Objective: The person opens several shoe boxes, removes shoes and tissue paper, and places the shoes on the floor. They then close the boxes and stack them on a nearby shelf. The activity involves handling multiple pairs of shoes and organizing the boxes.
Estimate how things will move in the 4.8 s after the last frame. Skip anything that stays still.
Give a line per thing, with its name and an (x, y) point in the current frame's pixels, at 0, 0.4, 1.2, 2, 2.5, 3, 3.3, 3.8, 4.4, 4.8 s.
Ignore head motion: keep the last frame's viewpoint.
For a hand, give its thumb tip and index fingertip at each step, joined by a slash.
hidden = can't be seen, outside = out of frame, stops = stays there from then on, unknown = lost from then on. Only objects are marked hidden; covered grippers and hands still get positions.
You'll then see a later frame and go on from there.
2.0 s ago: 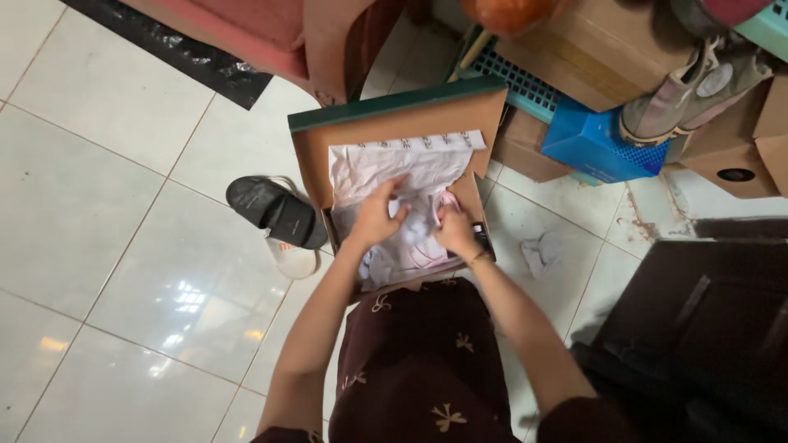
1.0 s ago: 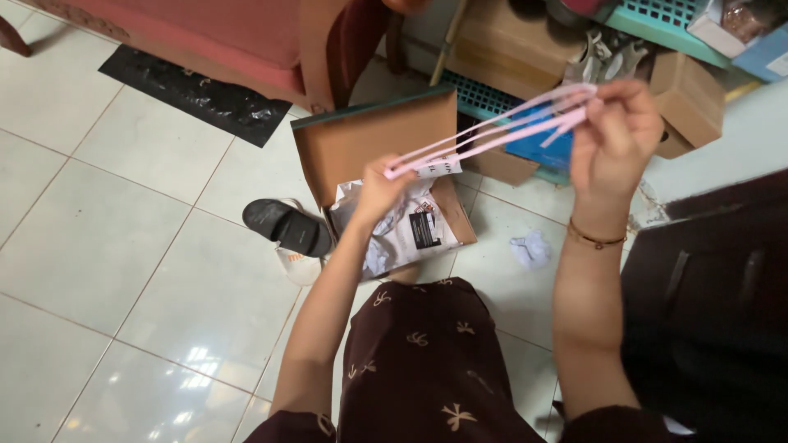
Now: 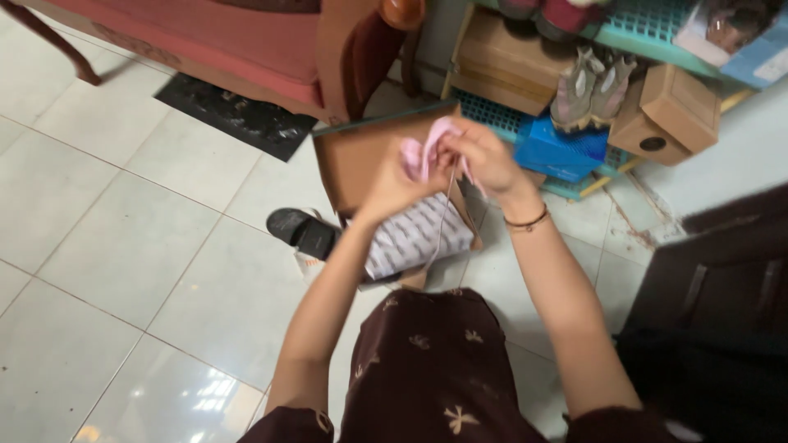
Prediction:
pink shoelaces: (427, 148) (399, 77) outside hidden hidden hidden hidden hidden hidden hidden
green and black RAINGEL shoe box: (399, 197) (399, 197) (399, 197) (399, 197) (399, 197) (399, 197) (399, 197) (399, 197) (386, 208) (386, 193)
white printed wrapping paper sheet: (416, 236) (416, 236) (416, 236) (396, 233) (401, 182) (392, 175) (390, 175) (381, 167) (385, 181) (383, 172)
left hand: (443, 182)/(425, 141) (419, 79)/(419, 65) outside (382, 267)/(387, 254) (355, 168)/(354, 166) (355, 174)/(355, 163) (371, 186)/(379, 168) (371, 182)/(380, 163) (370, 203)/(375, 180) (375, 202)/(380, 177)
right hand: (444, 141)/(436, 145) (435, 99)/(431, 73) (471, 100)/(466, 80) (443, 255)/(442, 225) (439, 180)/(446, 169) (416, 208)/(420, 211) (391, 233)/(393, 211) (361, 235)/(380, 205) (382, 262)/(400, 264) (400, 281)/(407, 269)

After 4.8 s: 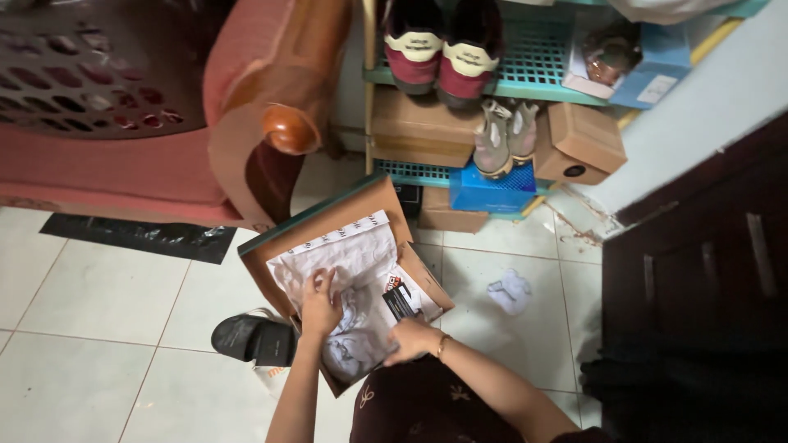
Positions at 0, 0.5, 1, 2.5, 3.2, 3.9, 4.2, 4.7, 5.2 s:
green and black RAINGEL shoe box: (345, 283) (344, 274) (342, 267) stops
white printed wrapping paper sheet: (335, 253) (339, 247) (335, 246) (327, 237) (335, 250) (342, 245) (342, 243) (333, 236) (329, 242)
olive high-top sneaker: (492, 140) (492, 140) (492, 140) (492, 140) (492, 140) (505, 133) (516, 142) (532, 208) (389, 292)
left hand: (337, 295)/(333, 269) (342, 285)/(335, 261) (344, 273)/(335, 249) (326, 270)/(312, 242) (342, 274)/(329, 249) (344, 268)/(332, 245) (339, 260)/(327, 235) (333, 253)/(327, 239) (331, 273)/(331, 265)
right hand: (391, 365)/(393, 346) (399, 340)/(401, 339) (435, 282)/(434, 276) (354, 234)/(352, 203) (452, 189)/(471, 165) (499, 144)/(512, 130) (525, 147)/(531, 145) (577, 223)/(579, 215) (405, 253)/(403, 257)

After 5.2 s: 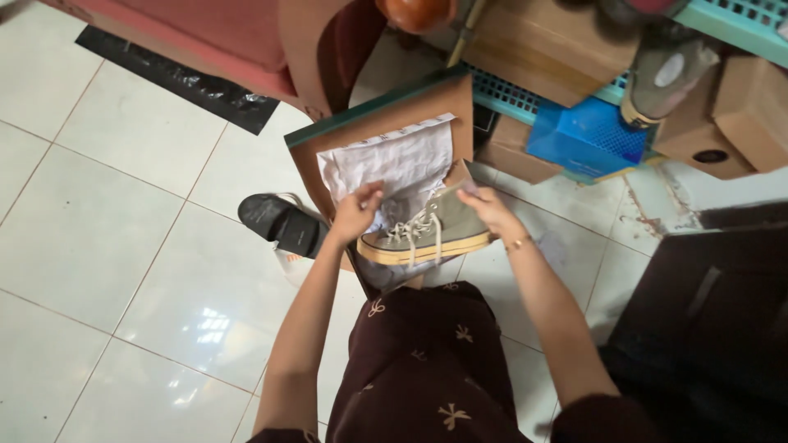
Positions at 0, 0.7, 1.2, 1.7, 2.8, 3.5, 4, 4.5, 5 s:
white printed wrapping paper sheet: (388, 160) (408, 150) stops
crumpled white paper stuffing: (384, 224) (383, 234) (386, 249) (369, 221) (389, 172) (388, 170) (389, 162) (377, 162) (372, 173)
olive high-top sneaker: (431, 229) (446, 211) (443, 197) (473, 201) (425, 237) (432, 245) stops
olive high-top sneaker: (665, 76) (665, 76) (665, 76) (665, 76) (665, 76) (665, 76) (669, 87) (581, 232) (438, 213)
left hand: (379, 194)/(379, 184) (377, 274)/(377, 238) (382, 250)/(385, 219) (363, 241)/(366, 218) (387, 189)/(390, 184) (376, 183)/(377, 180) (376, 176)/(379, 177) (370, 172)/(373, 173) (371, 178)/(373, 176)
right hand: (460, 194)/(456, 196) (477, 174)/(473, 177) (476, 157)/(471, 161) (511, 159)/(507, 160) (434, 208)/(452, 194) (632, 119)/(651, 110) (688, 87)/(700, 84) (652, 226)/(656, 216) (484, 204)/(465, 198)

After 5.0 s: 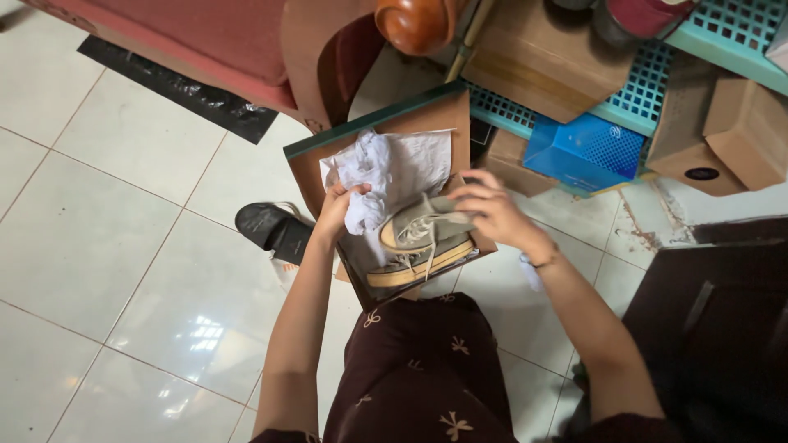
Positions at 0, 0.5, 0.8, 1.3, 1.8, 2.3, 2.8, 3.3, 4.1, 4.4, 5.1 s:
white printed wrapping paper sheet: (401, 165) (401, 165) (401, 165) (401, 165) (401, 165) (401, 165) (401, 165) (401, 165) (401, 165) (412, 170) (411, 221)
crumpled white paper stuffing: (366, 182) (363, 185) (365, 183) (363, 181) (364, 173) (365, 176) (394, 188) (438, 213) (421, 221) (422, 224) hidden
olive high-top sneaker: (431, 224) (423, 232) (415, 246) (398, 231) (428, 206) (406, 220) (427, 208) (417, 174) (417, 174) (417, 174) hidden
left hand: (365, 187)/(367, 184) (364, 190)/(366, 188) (363, 189)/(367, 189) (363, 186)/(366, 184) (363, 180)/(367, 178) (363, 186)/(365, 177) (394, 205)/(385, 197) (446, 238)/(423, 214) (417, 244)/(415, 216) (376, 199)/(364, 167) (380, 284)/(393, 273)
right hand: (477, 216)/(458, 210) (460, 187)/(453, 194) (463, 216)/(450, 214) (443, 210)/(430, 208) (431, 247)/(428, 236) (379, 249)/(371, 251) (382, 263)/(381, 271) (450, 237)/(470, 212) (446, 219)/(443, 202) (457, 203)/(461, 186) (466, 250)/(458, 242)

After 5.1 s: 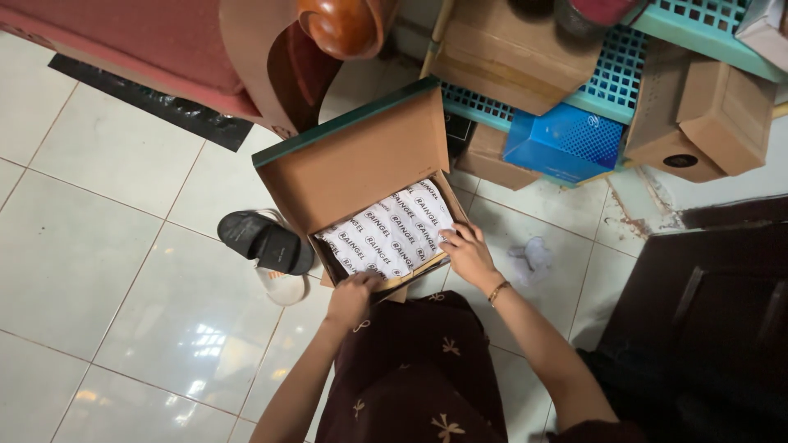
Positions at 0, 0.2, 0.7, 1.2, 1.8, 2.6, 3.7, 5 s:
green and black RAINGEL shoe box: (367, 194) (367, 194) (398, 234) (393, 249) (394, 249) (425, 254) (486, 274) (591, 314)
white printed wrapping paper sheet: (392, 230) (390, 238) (405, 255) hidden hidden hidden hidden hidden
plain brown cardboard outer box: hidden hidden (380, 195) (380, 195) (380, 195) (380, 195) (395, 205) (392, 371)
left hand: (366, 295)/(379, 283) (331, 228)/(316, 221) (324, 274)/(317, 248) (352, 331)/(340, 286) (360, 313)/(331, 274) (344, 253)/(345, 255) (365, 170)/(355, 171) (323, 313)/(341, 303)
right hand: (451, 254)/(442, 246) (449, 255)/(444, 248) (482, 219)/(474, 217) (461, 229)/(471, 222) (475, 235)/(474, 241) (471, 250)/(455, 248) (538, 285)/(518, 278) (681, 362)/(656, 303)

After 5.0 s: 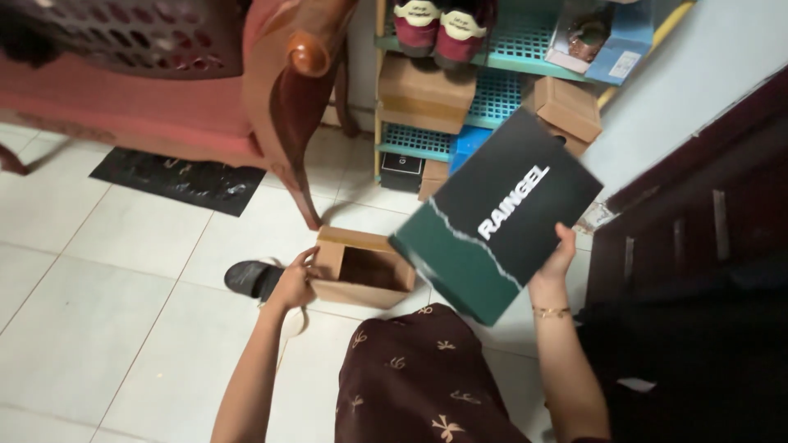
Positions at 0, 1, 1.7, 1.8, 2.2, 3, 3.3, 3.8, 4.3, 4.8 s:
green and black RAINGEL shoe box: (499, 215) (400, 186) (402, 173) (402, 181) (386, 203) (355, 196) (344, 193) (361, 218) (363, 244) (362, 243)
plain brown cardboard outer box: (361, 271) (381, 289) (362, 273) (368, 273) (374, 281) (376, 268) (367, 248) (365, 259) stops
left hand: (310, 290)/(324, 279) (372, 271)/(352, 241) (314, 258)/(315, 227) (317, 250)/(314, 232) (330, 243)/(336, 226) (320, 254)/(325, 234) (320, 251)/(318, 216) (336, 265)/(299, 198) (338, 261)/(337, 238) (352, 260)/(331, 220)
right hand: (559, 225)/(540, 201) (447, 203)/(432, 186) (444, 186)/(438, 156) (445, 190)/(437, 160) (431, 207)/(429, 161) (417, 238)/(439, 180) (411, 239)/(422, 183) (406, 251)/(409, 189) (395, 249)/(394, 235) (375, 251)/(386, 213)

